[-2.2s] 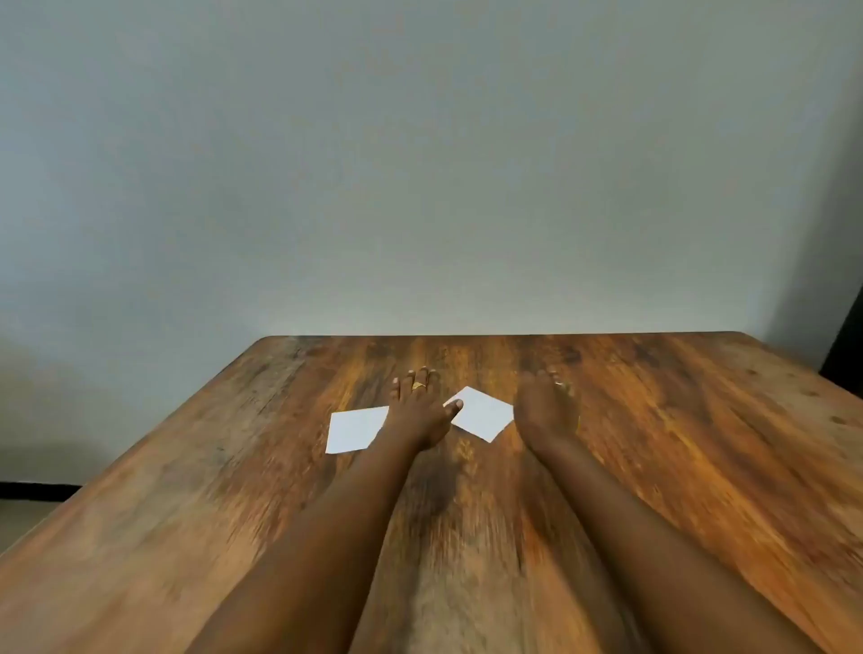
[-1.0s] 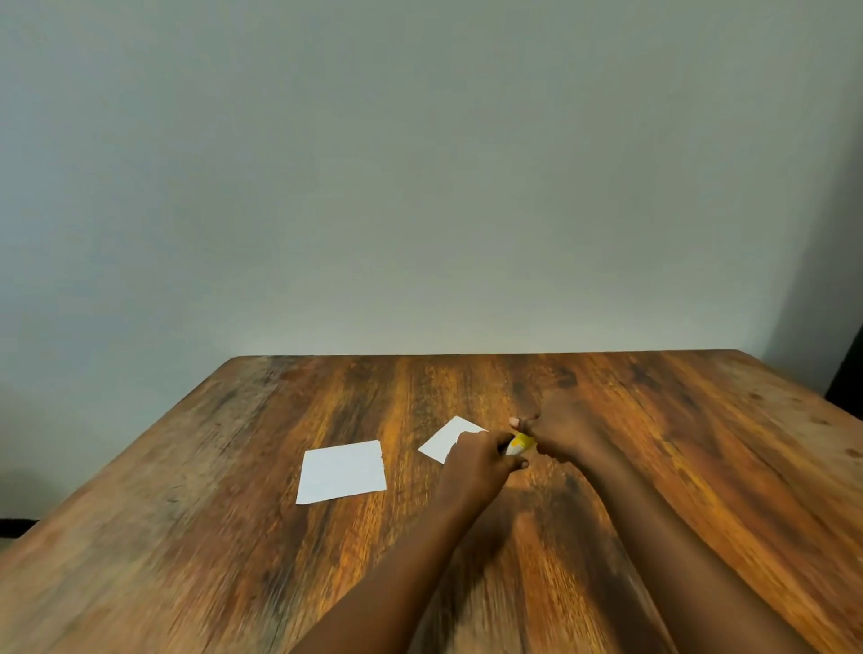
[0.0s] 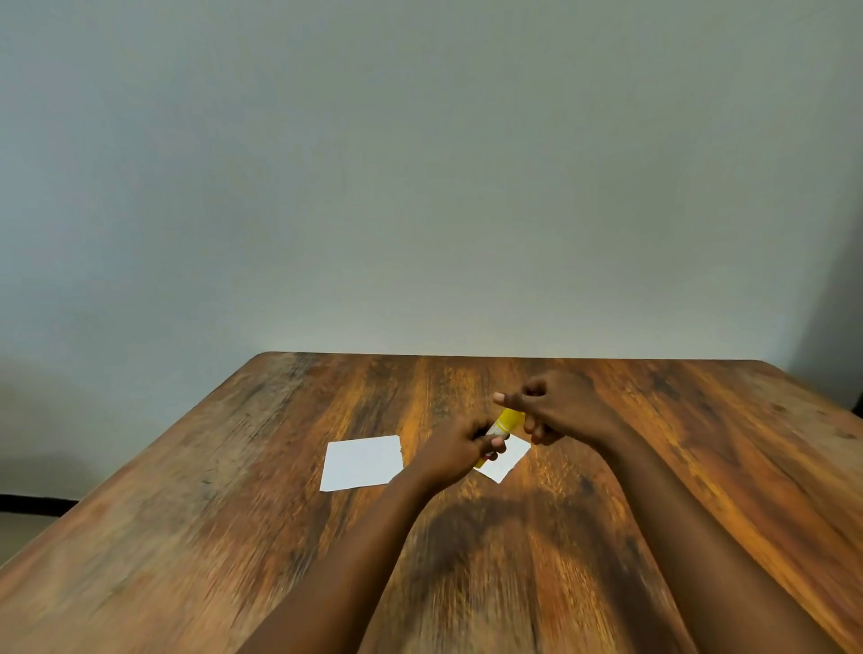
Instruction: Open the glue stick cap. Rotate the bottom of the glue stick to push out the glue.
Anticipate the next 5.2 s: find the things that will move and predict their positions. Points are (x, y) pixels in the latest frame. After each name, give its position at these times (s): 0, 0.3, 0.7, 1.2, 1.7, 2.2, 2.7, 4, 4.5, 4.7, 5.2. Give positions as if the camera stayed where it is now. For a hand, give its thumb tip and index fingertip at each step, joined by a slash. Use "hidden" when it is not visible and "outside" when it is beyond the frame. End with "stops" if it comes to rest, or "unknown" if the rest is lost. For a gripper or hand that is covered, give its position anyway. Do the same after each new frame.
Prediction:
white and yellow glue stick: (496, 436) (496, 444) (497, 449) (502, 457) (499, 464) (500, 474) (498, 478) (506, 473) (498, 456) (499, 447) (491, 440)
yellow glue stick cap: (510, 419) (509, 434) (513, 431) (514, 448) (514, 447) (516, 459) (515, 457) (589, 495) (589, 504) stops
left hand: (497, 432)/(501, 434) (499, 442)/(501, 442) (496, 445)/(505, 449) (498, 452)/(505, 455) (498, 457)/(505, 461) (499, 467)/(507, 471) (495, 471)/(505, 478) (516, 471)/(516, 455) (510, 455)/(503, 439) (509, 445)/(505, 439) (498, 437)/(499, 436)
right hand: (496, 393)/(511, 413) (505, 422)/(507, 424) (515, 431)/(505, 424) (508, 432)/(507, 433) (494, 421)/(518, 445) (505, 442)/(504, 441) (496, 431)/(498, 440) (587, 508)/(585, 496) (571, 489)/(565, 455) (497, 477)/(500, 446) (502, 463)/(491, 462)

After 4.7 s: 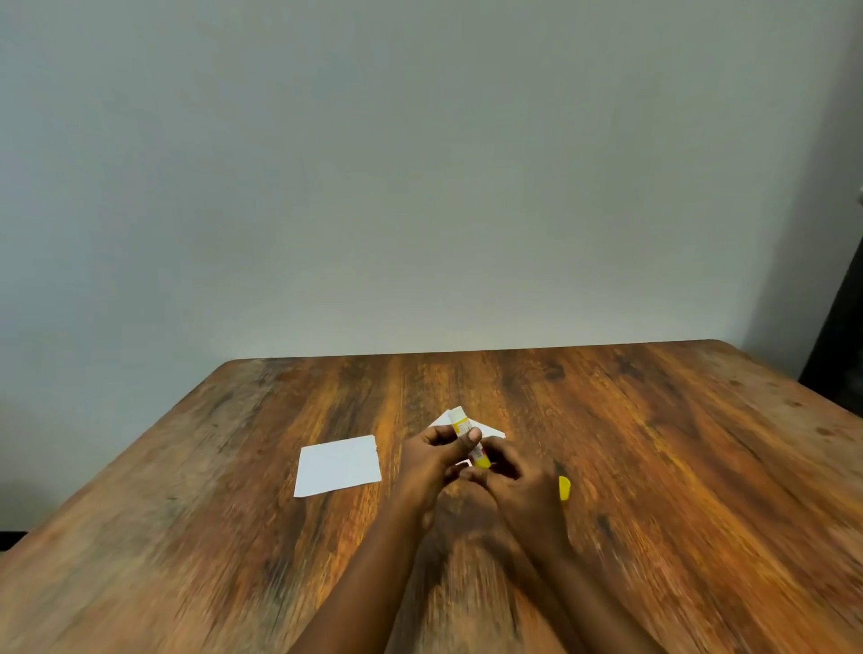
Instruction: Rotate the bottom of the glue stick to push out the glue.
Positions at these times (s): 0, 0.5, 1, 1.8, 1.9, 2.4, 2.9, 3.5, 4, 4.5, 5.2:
white and yellow glue stick: (471, 438) (463, 432) (454, 459) (444, 441) (446, 439) (437, 441) (444, 442) (441, 443) (440, 440) (438, 442) (433, 438)
left hand: (480, 435)/(477, 430) (470, 428)/(471, 427) (449, 448)/(462, 444) (446, 436)/(454, 431) (447, 434)/(451, 430) (437, 437)/(438, 431) (439, 437)/(450, 431) (436, 438)/(448, 432) (438, 434)/(451, 433) (434, 436)/(446, 431) (429, 432)/(438, 425)
right hand: (471, 468)/(471, 437) (475, 454)/(465, 454) (467, 455)/(449, 481) (457, 448)/(449, 456) (451, 464)/(460, 457) (437, 464)/(448, 457) (463, 447)/(440, 468) (457, 463)/(440, 465) (446, 456)/(440, 467) (434, 469)/(443, 459) (428, 470)/(445, 455)

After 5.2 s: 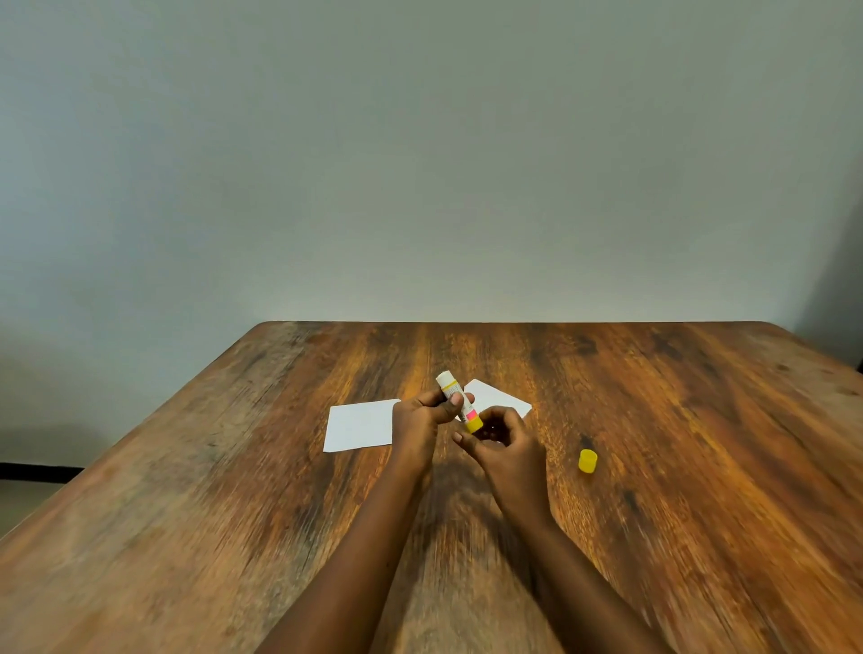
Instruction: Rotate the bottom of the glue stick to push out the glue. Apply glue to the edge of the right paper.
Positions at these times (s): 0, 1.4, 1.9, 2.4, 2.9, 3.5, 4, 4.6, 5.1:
white and yellow glue stick: (460, 402) (461, 403) (461, 405) (464, 407) (476, 405) (524, 402) (515, 406) (476, 429) (455, 425)
white paper square: (494, 402) (494, 402) (494, 402) (494, 402) (494, 402) (483, 407) (482, 426) (461, 471) (470, 473)
left hand: (457, 396)/(466, 389) (461, 404)/(472, 398) (458, 403)/(470, 398) (461, 403)/(472, 399) (475, 405)/(485, 400) (480, 413)/(461, 398) (482, 445)/(464, 424) (427, 458)/(421, 448) (438, 464)/(422, 457)
right hand: (454, 433)/(471, 420) (466, 421)/(464, 423) (474, 415)/(461, 426) (486, 415)/(464, 444) (475, 430)/(477, 422) (527, 420)/(526, 418) (520, 423)/(521, 417) (490, 424)/(481, 428) (448, 423)/(451, 421)

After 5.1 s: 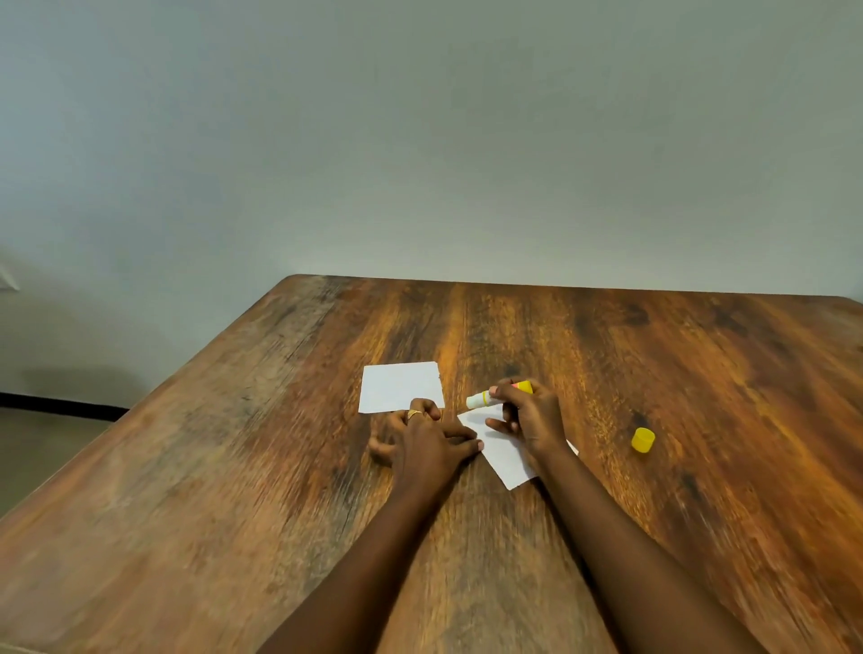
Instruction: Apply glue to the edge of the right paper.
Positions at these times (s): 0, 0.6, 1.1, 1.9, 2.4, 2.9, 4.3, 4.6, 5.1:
white and yellow glue stick: (500, 394) (482, 396) (483, 397) (500, 391) (517, 384) (530, 379) (502, 378) (497, 376) (489, 377)
white paper square: (514, 445) (511, 444) (511, 445) (510, 442) (511, 439) (515, 436) (499, 432) stops
left hand: (480, 434)/(462, 424) (485, 438)/(471, 430) (486, 438)/(470, 424) (484, 439)/(468, 425) (483, 439)/(468, 427) (482, 439)/(468, 426) (500, 434)/(483, 416) stops
right hand: (492, 392)/(496, 390) (474, 392)/(482, 402) (472, 395)/(481, 406) (494, 390)/(502, 398) (507, 381)/(513, 386) (519, 376)/(525, 383) (495, 376)/(496, 382) (490, 372)/(493, 381) (480, 377)/(485, 383)

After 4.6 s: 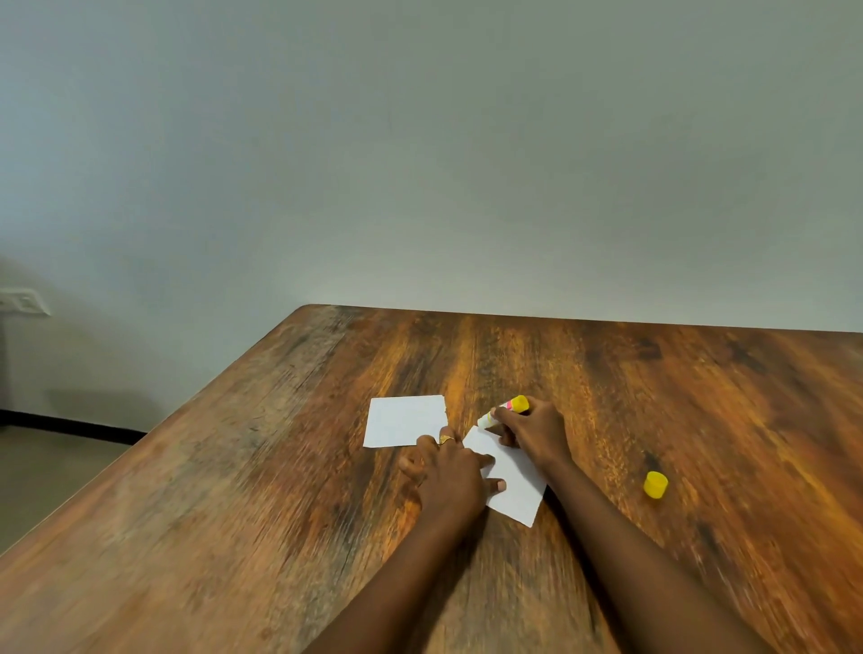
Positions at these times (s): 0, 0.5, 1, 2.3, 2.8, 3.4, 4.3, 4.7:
white and yellow glue stick: (503, 413) (495, 413) (504, 417) (570, 440) (583, 431) (554, 432) (555, 435) (558, 442)
white paper square: (507, 476) (506, 476) (506, 475) (504, 472) (500, 476) (516, 493) (522, 487) (523, 487)
right hand: (496, 408)/(499, 418) (486, 413)/(491, 420) (496, 418)/(503, 423) (559, 443)/(564, 447) (574, 428)/(577, 434) (545, 429)/(553, 439) (544, 429)/(555, 442) (545, 436)/(557, 448)

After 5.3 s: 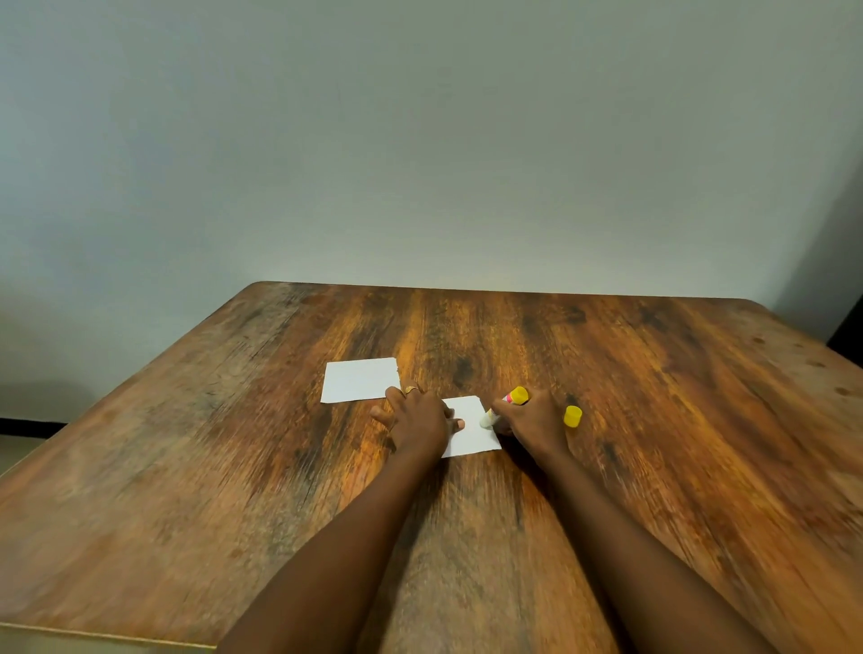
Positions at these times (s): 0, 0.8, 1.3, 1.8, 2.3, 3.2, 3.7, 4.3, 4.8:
white and yellow glue stick: (504, 407) (515, 421) (524, 403) (505, 388) (496, 389) (501, 417) (509, 435) (519, 445) (562, 423)
left hand: (459, 418)/(442, 407) (458, 417)/(441, 408) (451, 411)/(435, 396) (458, 418)/(453, 406) (459, 422)/(448, 407) (458, 424)/(448, 410) (458, 423)/(448, 408) (456, 421)/(452, 410) (472, 410)/(479, 406)
right hand: (493, 407)/(503, 418) (504, 418)/(512, 431) (515, 403)/(517, 406) (498, 387)/(494, 394) (487, 390)/(495, 401) (488, 416)/(501, 428) (498, 433)/(511, 443) (510, 438)/(515, 451) (562, 424)/(563, 416)

